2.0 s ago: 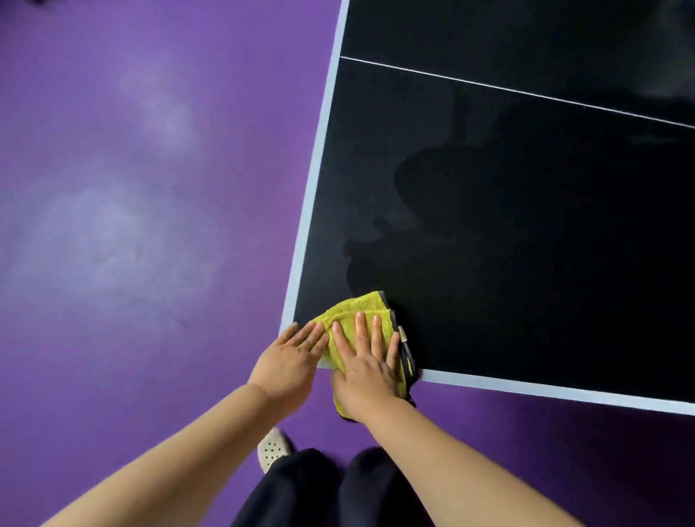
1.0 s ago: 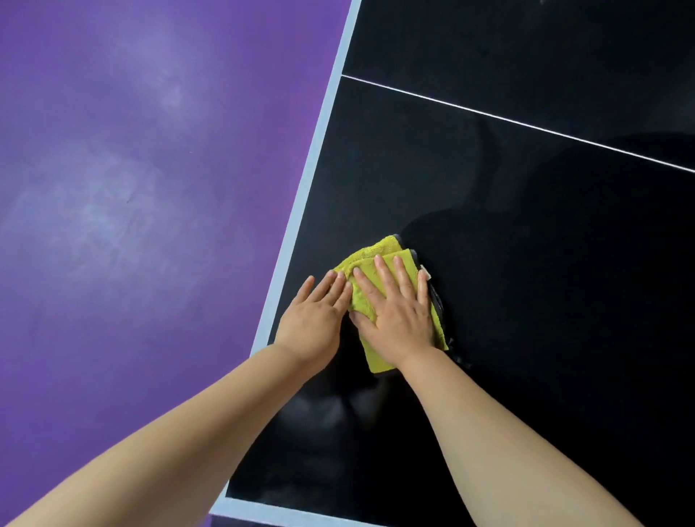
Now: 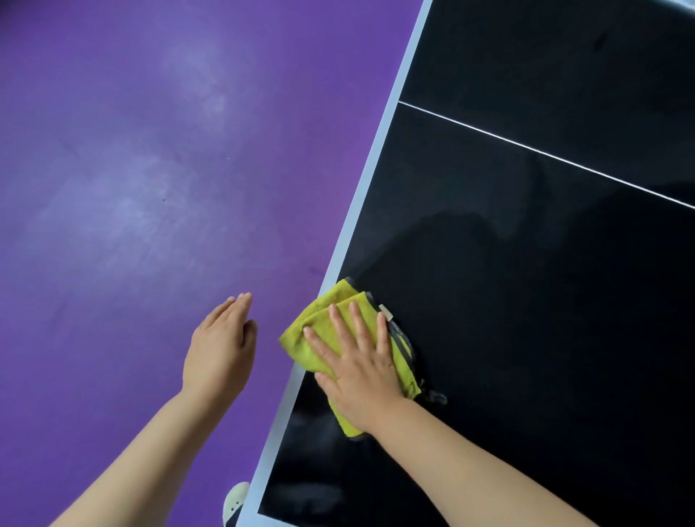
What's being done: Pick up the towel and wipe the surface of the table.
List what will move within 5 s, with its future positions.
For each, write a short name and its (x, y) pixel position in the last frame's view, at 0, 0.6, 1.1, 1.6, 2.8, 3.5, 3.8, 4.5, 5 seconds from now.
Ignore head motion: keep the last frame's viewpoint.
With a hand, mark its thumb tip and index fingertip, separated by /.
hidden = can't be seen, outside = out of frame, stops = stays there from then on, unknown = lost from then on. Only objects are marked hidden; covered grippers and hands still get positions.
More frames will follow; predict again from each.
yellow towel with dark trim: (352, 352) (400, 238) (438, 196) (411, 208) (514, 121) (652, 173) (668, 203) (494, 171) (469, 228)
left hand: (245, 320)/(245, 291) (342, 267)/(334, 233) (362, 259)/(330, 206) (364, 256)/(340, 197) (496, 219)/(495, 191) (602, 243)/(611, 228) (570, 238)/(584, 225) (425, 220)/(430, 199) (414, 231)/(424, 208)
right hand: (319, 370)/(312, 327) (372, 244)/(363, 213) (409, 195)/(410, 161) (377, 214)/(372, 177) (499, 110)/(507, 88) (638, 162)/(652, 143) (654, 188)/(667, 172) (471, 158)/(480, 135) (440, 233)/(433, 200)

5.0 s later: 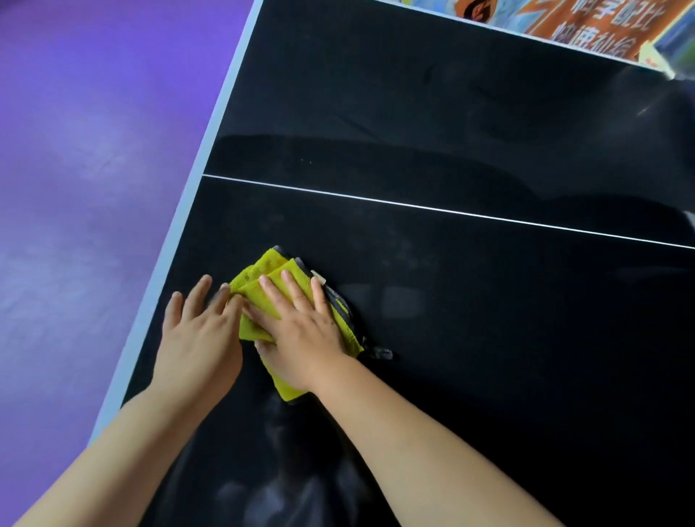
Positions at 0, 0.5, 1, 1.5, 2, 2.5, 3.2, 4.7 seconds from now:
yellow towel with dark trim: (294, 319) (487, 293) (536, 376) (278, 393) outside outside outside outside
left hand: (216, 345)/(228, 310) (364, 375)/(365, 331) (390, 456)/(390, 408) outside/(119, 487) outside outside outside outside
right hand: (255, 338)/(237, 297) (459, 289)/(462, 254) (505, 367)/(522, 328) (235, 400)/(248, 343) outside outside outside outside

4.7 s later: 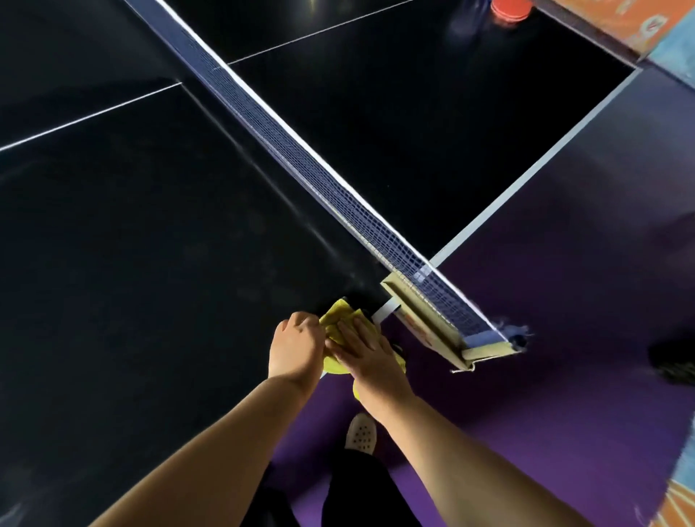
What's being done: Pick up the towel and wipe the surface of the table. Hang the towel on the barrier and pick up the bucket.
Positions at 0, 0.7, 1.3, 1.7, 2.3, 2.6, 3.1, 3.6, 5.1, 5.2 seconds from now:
yellow towel with dark trim: (352, 346) (391, 387) outside outside outside outside outside outside outside outside
left hand: (315, 352)/(317, 351) (372, 393)/(380, 384) outside outside outside outside outside outside outside outside
right hand: (349, 374)/(324, 349) (380, 412)/(406, 341) (686, 518)/outside outside outside outside outside outside outside outside

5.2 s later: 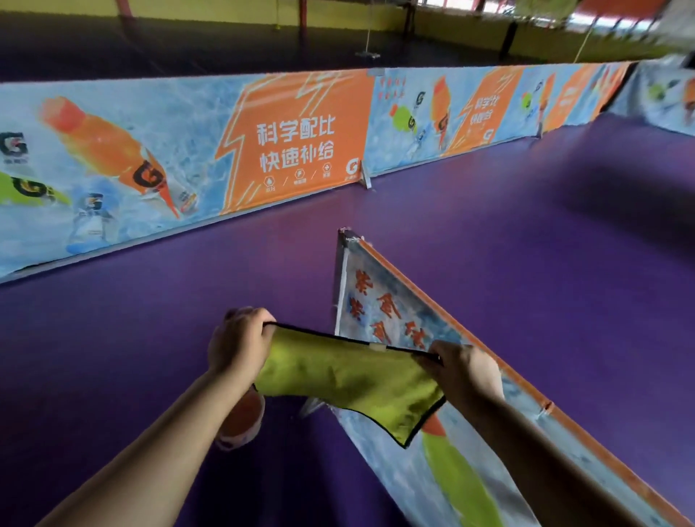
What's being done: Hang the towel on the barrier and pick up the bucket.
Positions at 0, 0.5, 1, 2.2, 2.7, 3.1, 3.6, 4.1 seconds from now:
yellow towel with dark trim: (347, 377) (397, 278) (407, 285) (383, 286) hidden hidden hidden hidden
small pink bucket: (240, 419) (240, 419) (240, 419) (240, 419) (240, 419) (240, 419) (234, 415) (269, 436)
left hand: (269, 326)/(270, 325) (359, 200)/(360, 200) (387, 209)/(393, 210) (238, 316)/(251, 312) (191, 375)/(203, 367) (204, 405)/(210, 398) (208, 402)/(209, 402) (242, 420)/(243, 422)
right hand: (419, 357)/(436, 365) (477, 271)/(477, 274) (496, 272)/(503, 278) (296, 346)/(293, 351) (239, 398)/(238, 399) (239, 425)/(245, 424) (243, 430)/(245, 433) (279, 457)/(280, 459)

